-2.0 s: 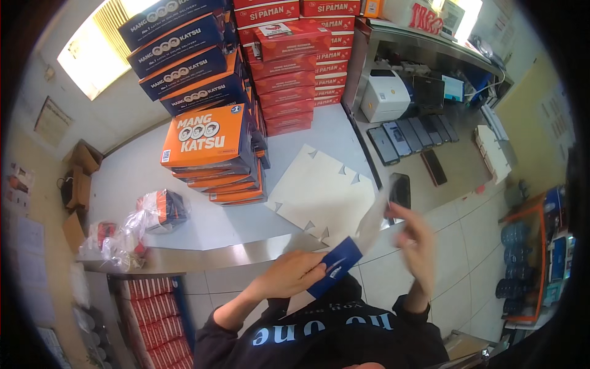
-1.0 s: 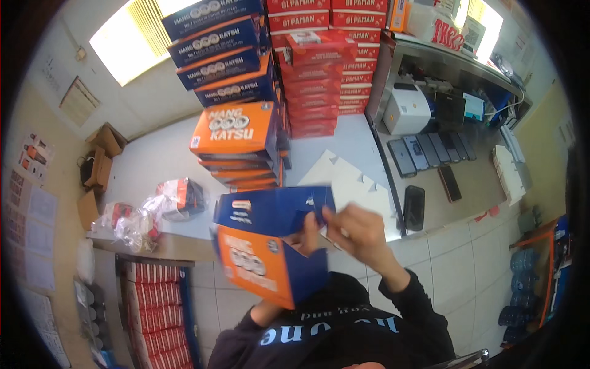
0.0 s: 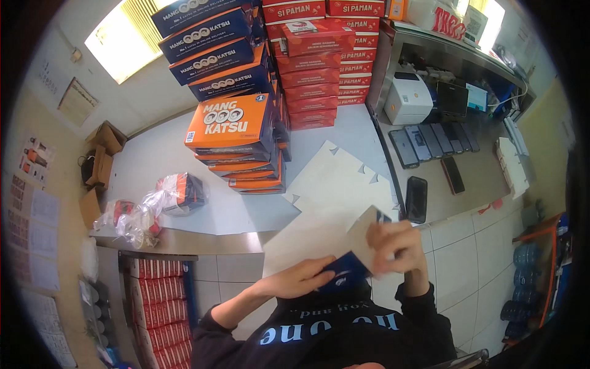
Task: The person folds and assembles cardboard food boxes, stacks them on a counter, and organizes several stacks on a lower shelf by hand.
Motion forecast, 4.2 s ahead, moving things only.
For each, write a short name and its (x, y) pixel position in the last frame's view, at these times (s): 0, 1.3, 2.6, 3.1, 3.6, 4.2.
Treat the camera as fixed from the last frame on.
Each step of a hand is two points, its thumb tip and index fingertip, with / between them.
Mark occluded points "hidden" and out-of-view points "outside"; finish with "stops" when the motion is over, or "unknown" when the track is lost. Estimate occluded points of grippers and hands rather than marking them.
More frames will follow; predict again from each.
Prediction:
orange and navy Mang Katsu box: (327, 251) (302, 248) (331, 268) (296, 228) (332, 248) (333, 261)
left hand: (332, 275)/(337, 272) (327, 241)/(325, 233) (337, 294)/(290, 206) (272, 227)/(304, 219) (316, 251)/(323, 243) (335, 260)/(318, 220)
right hand: (389, 289)/(390, 273) (339, 254)/(342, 246) (361, 302)/(312, 274) (322, 250)/(322, 232) (331, 233)/(338, 205) (334, 247)/(334, 221)

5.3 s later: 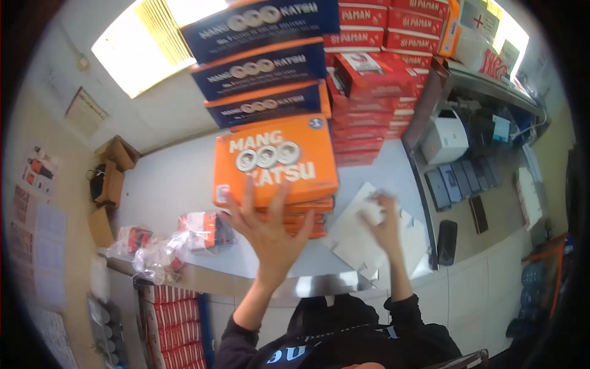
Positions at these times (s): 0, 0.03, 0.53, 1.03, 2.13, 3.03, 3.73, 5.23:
orange and navy Mang Katsu box: (373, 235) (373, 235) (377, 232) (398, 295) (339, 325) (384, 330) (343, 298) (375, 325)
left hand: (310, 215)/(287, 183) (308, 212)/(285, 180) (350, 280)/(330, 272) (385, 312)/(385, 300) (370, 299)/(355, 289) (373, 329)/(374, 320) (364, 302)/(358, 292) (365, 362)/(375, 311)
right hand: (351, 221)/(364, 196) (347, 240)/(358, 213) (366, 242)/(366, 240) (450, 295)/(450, 283) (395, 312)/(400, 308) (412, 317)/(409, 305) (391, 300)/(392, 292) (409, 349)/(402, 352)

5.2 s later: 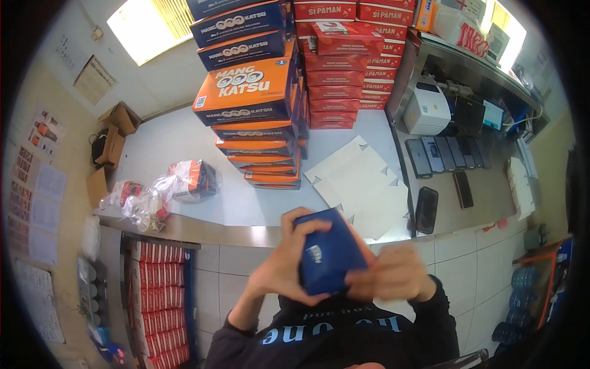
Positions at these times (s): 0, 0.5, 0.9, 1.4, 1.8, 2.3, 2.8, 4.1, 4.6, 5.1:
orange and navy Mang Katsu box: (329, 252) (291, 238) (303, 244) (305, 239) (317, 227) (344, 233) (341, 253) (234, 69) (240, 68) (240, 68)
orange and navy Mang Katsu box: (360, 185) (360, 185) (360, 185) (360, 185) (360, 185) (360, 185) (360, 185) (360, 185) (363, 186) (380, 209)
left hand: (320, 300)/(325, 229) (257, 210)/(279, 199) (266, 217)/(288, 212) (270, 218)/(293, 214) (288, 219)/(323, 215) (327, 237)/(325, 224) (346, 267)/(325, 223) (214, 109)/(166, 107) (182, 236)/(202, 183) (373, 237)/(375, 218)
right hand: (367, 284)/(356, 284) (340, 282)/(319, 272) (346, 280)/(325, 260) (332, 272)/(311, 260) (337, 251)/(334, 235) (342, 222)/(350, 197) (345, 265)/(347, 224) (312, 141)/(323, 126) (337, 195)/(339, 190) (392, 239)/(388, 234)

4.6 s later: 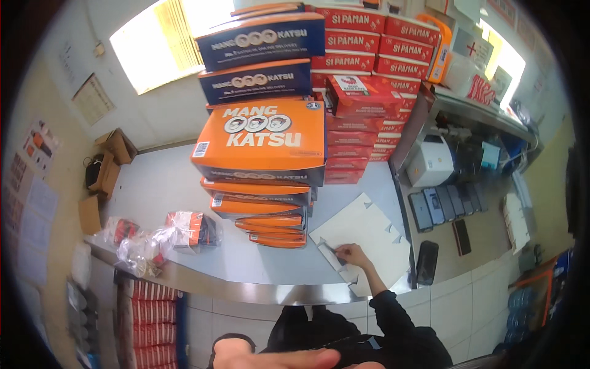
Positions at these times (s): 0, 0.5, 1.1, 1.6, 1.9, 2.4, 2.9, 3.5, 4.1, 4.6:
orange and navy Mang Katsu box: (364, 243) (389, 281) (377, 315) (270, 347) (187, 361) (254, 335) (224, 364) (188, 343) (209, 346) outside
left hand: outside/(247, 326) (382, 308)/(384, 290) (352, 350)/(359, 341) (263, 362)/(263, 335) (212, 341)/(203, 324) (238, 367)/(242, 350) outside/(248, 365) (197, 342)/(190, 331) (213, 348)/(212, 336) outside/(191, 338)
right hand: (338, 253)/(340, 247) (400, 310)/(397, 306) (395, 347)/(399, 340) outside (244, 348)/(229, 347) (278, 314)/(278, 299) outside (230, 345)/(231, 339) (227, 352)/(231, 347) (240, 368)/(218, 349)

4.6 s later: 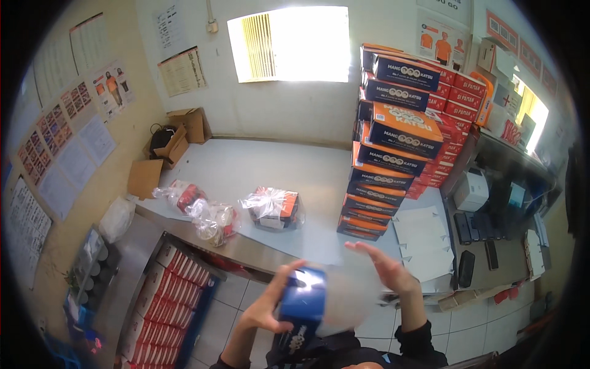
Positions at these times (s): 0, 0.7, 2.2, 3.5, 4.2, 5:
orange and navy Mang Katsu box: (313, 303) (323, 305) (300, 269) (370, 204) (400, 108) (404, 108)
left hand: (303, 336)/(315, 269) (299, 297)/(292, 252) (287, 290)/(312, 284) (324, 256)/(298, 224) (362, 120)/(348, 105) (416, 231)/(415, 212)
right hand: (368, 293)/(350, 274) (331, 319)/(310, 317) (330, 279)/(331, 265) (395, 235)/(435, 178) (441, 129)/(436, 115) (419, 234)/(418, 233)

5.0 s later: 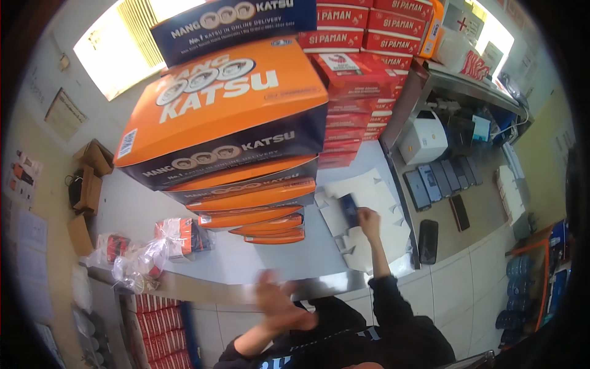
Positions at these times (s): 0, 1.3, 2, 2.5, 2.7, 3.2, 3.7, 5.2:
orange and navy Mang Katsu box: (361, 221) (397, 291) (243, 347) outside (197, 367) (172, 324) (161, 339) (189, 367)
left hand: (310, 308)/(294, 298) (399, 296)/(408, 276) (234, 357)/(245, 344) outside/(216, 364) outside (171, 337)/(173, 327) (177, 348)/(173, 341) outside/(175, 357)
right hand: (356, 212)/(355, 209) (410, 346)/(426, 341) (277, 354)/(291, 336) outside outside (187, 357)/(195, 348) (184, 360)/(182, 358) outside

